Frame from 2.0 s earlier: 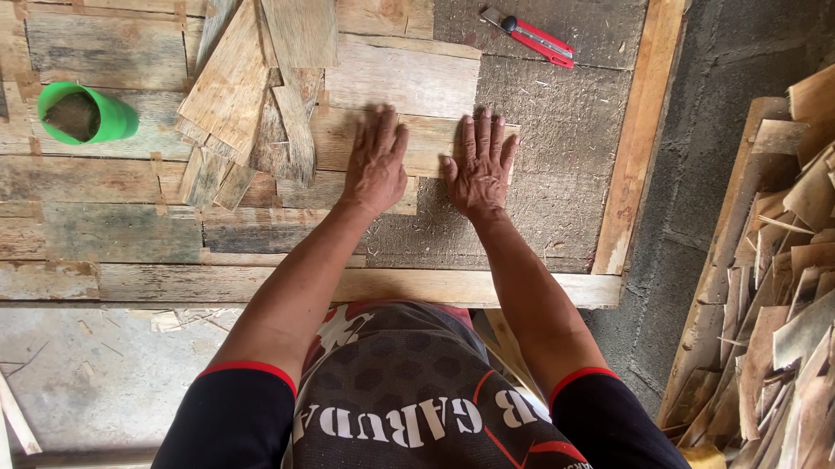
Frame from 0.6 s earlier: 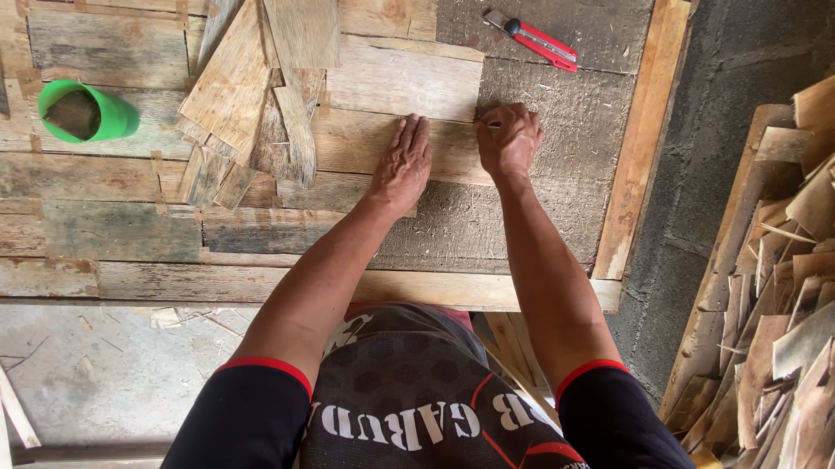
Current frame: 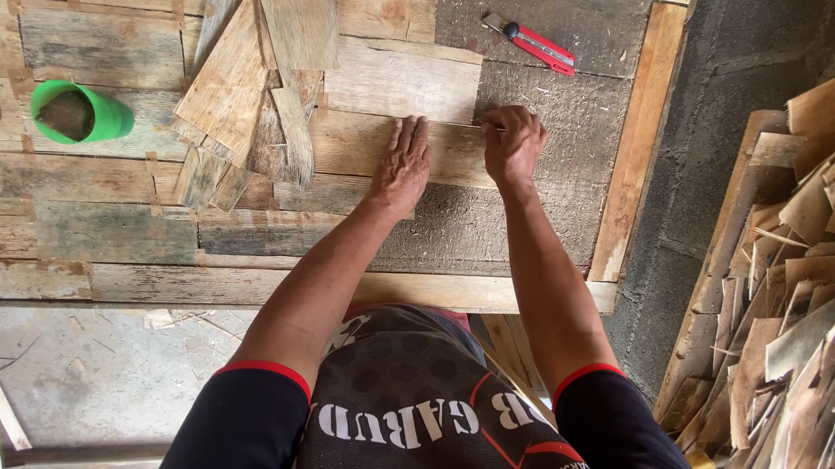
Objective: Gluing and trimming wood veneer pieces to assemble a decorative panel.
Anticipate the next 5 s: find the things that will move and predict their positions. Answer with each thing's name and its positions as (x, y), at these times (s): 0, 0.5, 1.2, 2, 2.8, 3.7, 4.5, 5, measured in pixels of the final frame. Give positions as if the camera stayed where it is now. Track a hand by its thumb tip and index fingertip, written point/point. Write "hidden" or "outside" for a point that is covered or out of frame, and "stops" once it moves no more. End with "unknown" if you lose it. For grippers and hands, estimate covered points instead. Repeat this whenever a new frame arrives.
tan rectangular veneer piece: (461, 156) (460, 152) (463, 153) (465, 152) (462, 150) (452, 145) (453, 145) (455, 134)
left hand: (429, 151)/(426, 124) (427, 152)/(428, 130) (430, 154)/(429, 129) (433, 150)/(430, 122) (426, 153)/(427, 129) (370, 151)/(393, 118) (396, 156)/(399, 121) (392, 156)/(382, 112)
right hand: (493, 121)/(488, 120) (457, 158)/(490, 126) (459, 159)/(485, 126) (490, 134)/(499, 119) (479, 148)/(520, 124) (473, 148)/(522, 123) (472, 153)/(522, 122) (519, 174)/(563, 144)

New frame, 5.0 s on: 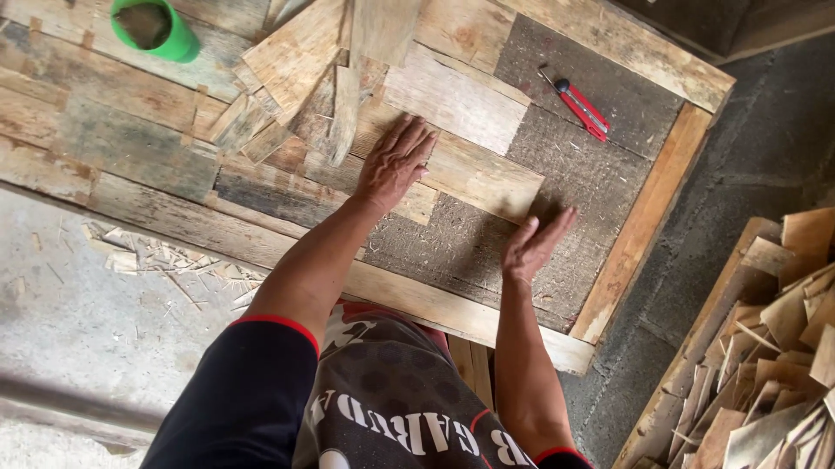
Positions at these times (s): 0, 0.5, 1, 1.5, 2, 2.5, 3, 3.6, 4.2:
red utility knife: (578, 107) (578, 107) (578, 107) (578, 107) (578, 107) (578, 107) (578, 107) (598, 85) (443, 253)
roll of brown paper tape: hidden outside outside outside outside (111, 109) (134, 131) stops
left hand: (426, 168)/(434, 126) (320, 166)/(317, 162) (3, 143)/(23, 143) outside outside (112, 150)/(84, 96) (132, 225)/(132, 228) (185, 234)/(180, 234) (214, 147)/(217, 147)
right hand: (536, 217)/(574, 204) (517, 254)/(549, 245) (426, 256)/(448, 236) (390, 266)/(410, 246) (387, 268)/(406, 249) (458, 227)/(476, 210) (592, 132)/(619, 93) (595, 119)/(612, 116) (429, 264)/(436, 258)

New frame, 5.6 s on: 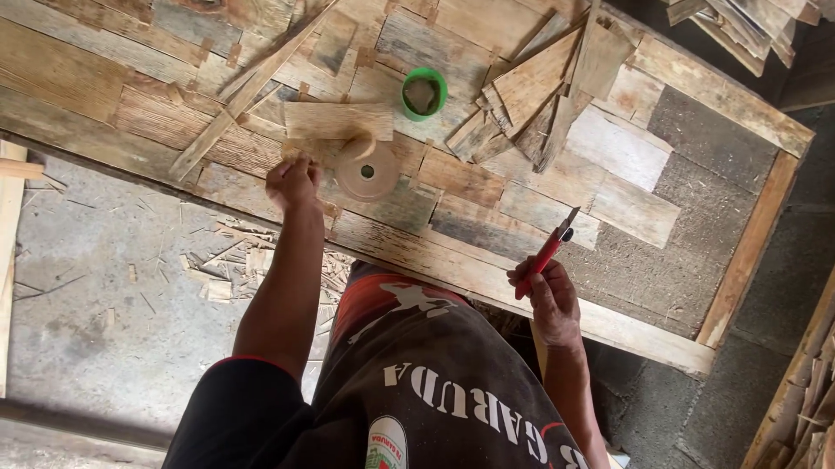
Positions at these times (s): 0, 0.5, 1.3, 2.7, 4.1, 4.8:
red utility knife: (548, 251) (534, 246) (520, 185) (483, 224) (479, 220) (499, 236)
roll of brown paper tape: (367, 171) (377, 170) (366, 155) (358, 157) stops
left hand: (303, 152)/(307, 158) (330, 119)/(340, 125) (464, 214)/(463, 206) (460, 209)/(474, 196) (457, 203)/(473, 175) (466, 195)/(471, 173)
right hand: (535, 275)/(529, 261) (518, 272)/(518, 251) (478, 204)/(486, 190) (511, 239)/(504, 228) (505, 242)/(500, 233) (519, 253)/(518, 252)

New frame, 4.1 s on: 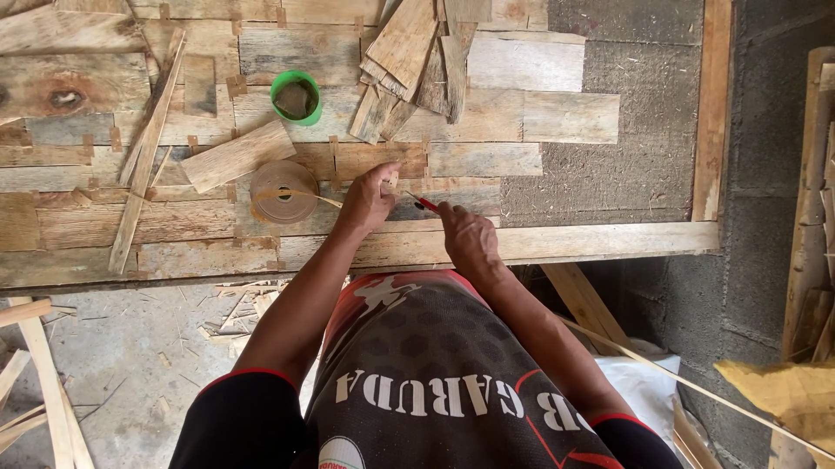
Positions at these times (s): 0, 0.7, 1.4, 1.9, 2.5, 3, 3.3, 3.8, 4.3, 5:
red utility knife: (429, 205) (452, 214) (448, 208) (427, 199) (425, 200) (425, 205) (440, 205) (451, 204) (427, 201) (422, 197)
left hand: (395, 199)/(399, 166) (401, 188)/(398, 165) (393, 192)/(393, 174) (395, 199)/(402, 179) (393, 200)/(401, 179) (403, 198)/(412, 178) (403, 190)/(405, 173) (397, 186)/(398, 181) stops
right hand: (458, 217)/(450, 210) (471, 225)/(471, 223) (469, 218)/(466, 214) (456, 207)/(445, 201) (452, 208)/(442, 200) (452, 217)/(444, 210) (464, 214)/(459, 213) (471, 216)/(468, 211) (452, 212)/(448, 206) (450, 208)/(440, 196)

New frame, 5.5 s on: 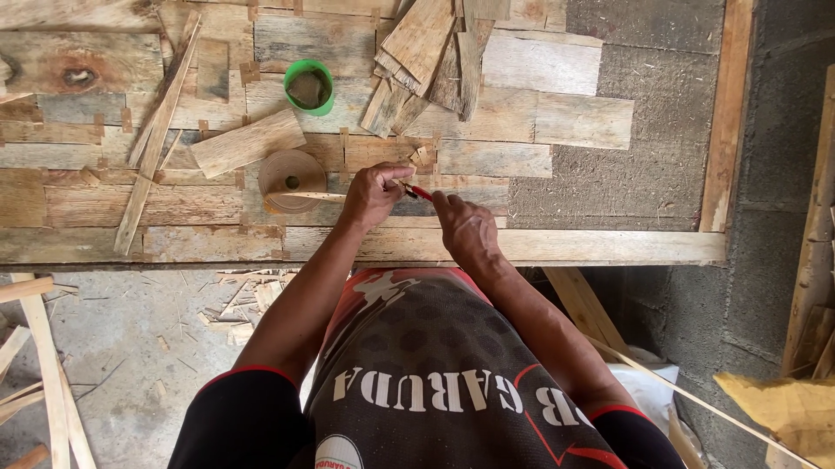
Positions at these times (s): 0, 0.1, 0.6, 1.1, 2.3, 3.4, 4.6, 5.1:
red utility knife: (421, 193) (425, 194) (444, 201) (426, 199) (422, 197) (445, 202) (432, 198) (432, 197)
left hand: (402, 188)/(411, 171) (405, 188)/(410, 170) (403, 181)/(408, 168) (387, 184)/(389, 170) (403, 193)/(411, 179) stops
right hand: (447, 205)/(444, 203) (451, 206)/(447, 204) (463, 207)/(462, 211) (449, 210)/(444, 201) (448, 213)/(447, 206) (464, 210)/(463, 212) (454, 210)/(449, 197) (457, 208)/(449, 197)

